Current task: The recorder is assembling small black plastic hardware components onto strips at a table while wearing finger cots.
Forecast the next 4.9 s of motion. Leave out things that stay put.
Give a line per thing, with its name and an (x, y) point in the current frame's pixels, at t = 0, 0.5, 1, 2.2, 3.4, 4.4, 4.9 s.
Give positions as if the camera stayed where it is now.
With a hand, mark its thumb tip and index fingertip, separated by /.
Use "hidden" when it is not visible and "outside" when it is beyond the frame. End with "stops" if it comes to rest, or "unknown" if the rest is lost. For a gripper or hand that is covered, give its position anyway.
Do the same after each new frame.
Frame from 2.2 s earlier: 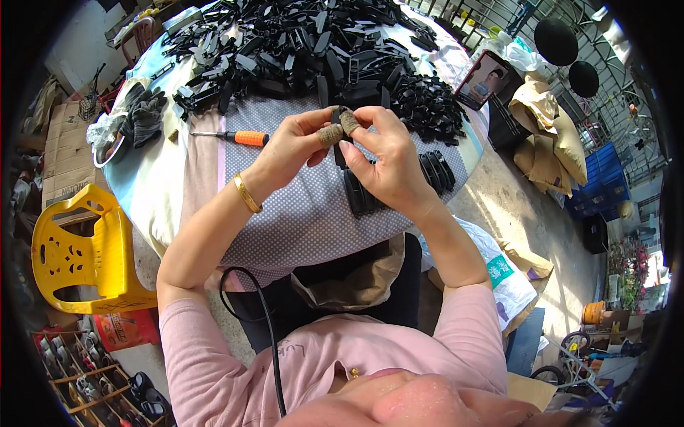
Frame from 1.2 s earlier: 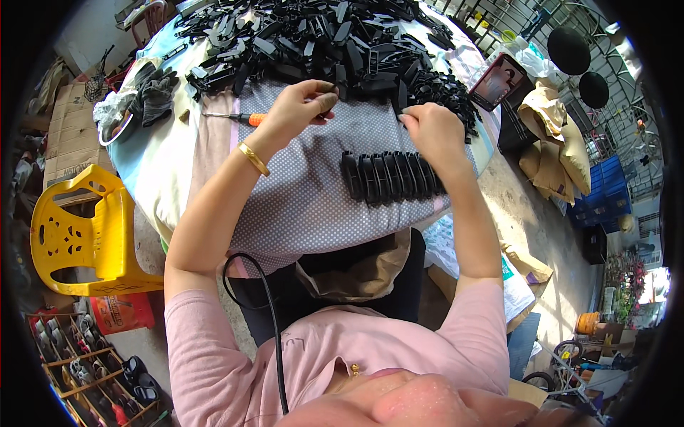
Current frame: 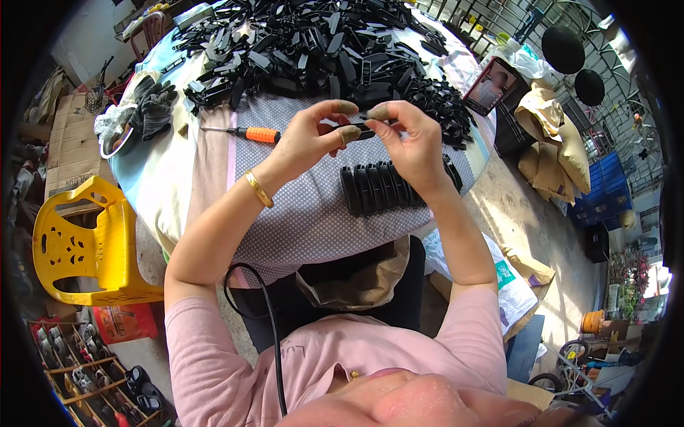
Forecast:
black plastic strip housing: (358, 130) (353, 122) (343, 137) (333, 175) (337, 192) stops
black plastic strip housing: hidden hidden hidden hidden (347, 121) (346, 136) (312, 171)
left hand: (355, 134)/(354, 116) (346, 120)/(354, 102) (338, 111)/(358, 116) (319, 99)/(316, 95) (338, 107)/(349, 115) (346, 120)/(357, 111) (314, 152)/(323, 148)
right hand: (369, 123)/(373, 116) (372, 124)/(378, 117) (361, 119)/(366, 114) (331, 180)/(335, 158) (379, 124)/(383, 115) (361, 137)/(359, 128) (401, 119)/(406, 109)

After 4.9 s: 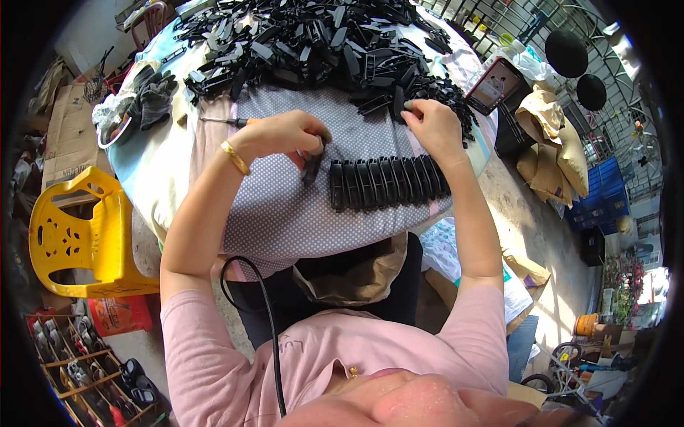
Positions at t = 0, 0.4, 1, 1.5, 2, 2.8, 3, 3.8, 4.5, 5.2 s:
black plastic strip housing: (313, 163) (312, 176) (327, 186) stops
black plastic strip housing: hidden hidden (361, 110) (348, 119) (327, 117) (345, 127) (346, 128) (300, 174) (315, 183) (319, 185)
small black plastic clip: hidden hidden hidden hidden hidden hidden hidden hidden (416, 123) (418, 144)
left hand: (315, 144)/(324, 141) (309, 162)/(318, 152) (355, 128)/(348, 119) (337, 108)/(354, 113) (333, 108)/(344, 109) (343, 117)/(355, 107) (344, 116)/(355, 105) (298, 165)/(305, 154) (310, 159)/(313, 143) (374, 120)/(382, 112)
right hand: (403, 114)/(409, 104) (402, 113)/(404, 91) (363, 136)/(377, 90) (414, 124)/(417, 120) (415, 126)/(416, 119) (364, 115)/(366, 108) (360, 122)/(361, 112) (415, 135)/(419, 130) (417, 130)/(419, 125) (421, 151)/(427, 145)

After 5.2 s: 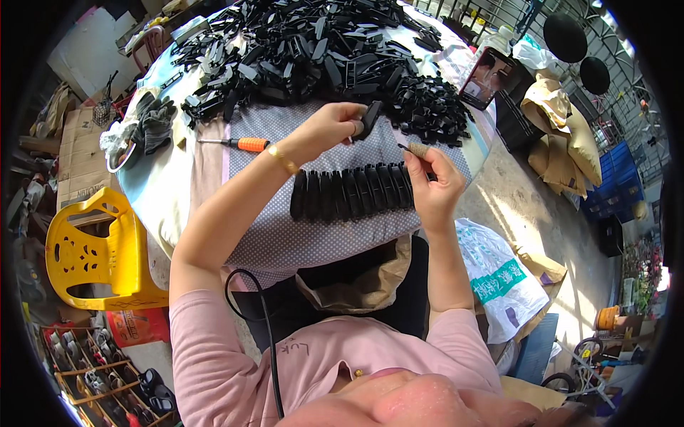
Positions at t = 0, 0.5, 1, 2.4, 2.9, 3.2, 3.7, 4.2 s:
black plastic strip housing: (368, 120) (372, 149) (365, 148) (285, 199) stops
black plastic strip housing: hidden hidden hidden hidden (345, 78) (352, 149) (343, 156) (344, 165)
small black plastic clip: (403, 147) (384, 134) hidden hidden hidden hidden hidden hidden
small black plastic clip: hidden hidden hidden hidden hidden (391, 161) (371, 152) (351, 148)
left hand: (360, 128)/(369, 119) (364, 153)/(377, 139) (366, 162)/(375, 144) (337, 123)/(328, 106) (337, 91)/(339, 69) (343, 143)/(355, 130) (346, 171)/(347, 145) (332, 160)/(349, 137)
right hand: (407, 155)/(412, 148) (388, 144)/(398, 144) (374, 160)/(380, 149) (395, 124)/(398, 120) (402, 184)/(399, 173) (394, 170)/(399, 164) (376, 161)/(382, 156) (357, 158)/(363, 151)

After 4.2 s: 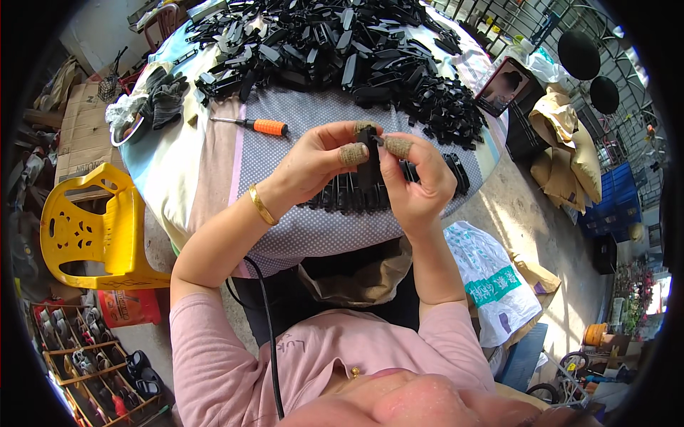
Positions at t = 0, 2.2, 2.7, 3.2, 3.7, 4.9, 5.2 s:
black plastic strip housing: (368, 156) (289, 182) stops
black plastic strip housing: hidden hidden (371, 135) (365, 141) (367, 146) (278, 176) (278, 178)
small black plastic clip: hidden (408, 171) (392, 146) (388, 128) hidden hidden hidden
left hand: (358, 149)/(373, 129) (364, 96)/(355, 88) (367, 122)/(374, 126) (360, 144)/(371, 128) (365, 146)/(373, 122) (273, 166)/(275, 161) (336, 94)/(319, 91)
right hand: (383, 150)/(390, 144) (414, 172)/(414, 162) (394, 150)/(396, 139) (393, 135)/(396, 129) (386, 140)/(392, 135) (433, 121)/(436, 114) (409, 122)/(407, 111)

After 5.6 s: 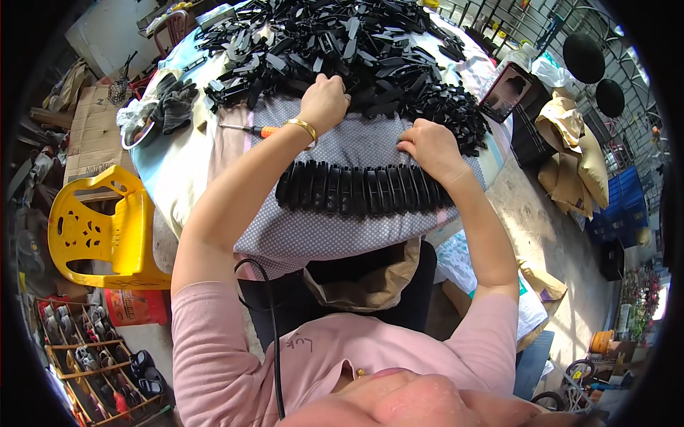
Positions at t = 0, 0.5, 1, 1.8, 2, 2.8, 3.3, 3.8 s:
black plastic strip housing: hidden (348, 93) (345, 130) (355, 143) (351, 143) (273, 177) (273, 189) (273, 189)
black plastic strip housing: hidden hidden hidden (358, 105) (358, 105) (358, 105) (366, 104) (357, 124)
left hand: (347, 98)/(336, 93) (338, 110)/(335, 98) (348, 137)/(357, 122) (356, 132)/(368, 120) (356, 135)/(367, 122) (276, 171)/(281, 153) (364, 118)/(354, 104) (348, 111)/(359, 108)
right hand: (399, 146)/(402, 139) (399, 145)/(404, 144) (376, 124)/(375, 117) (376, 134)/(379, 126) (372, 140)/(374, 127) (393, 143)/(395, 137) (392, 147)/(395, 140) (402, 142)/(407, 135)

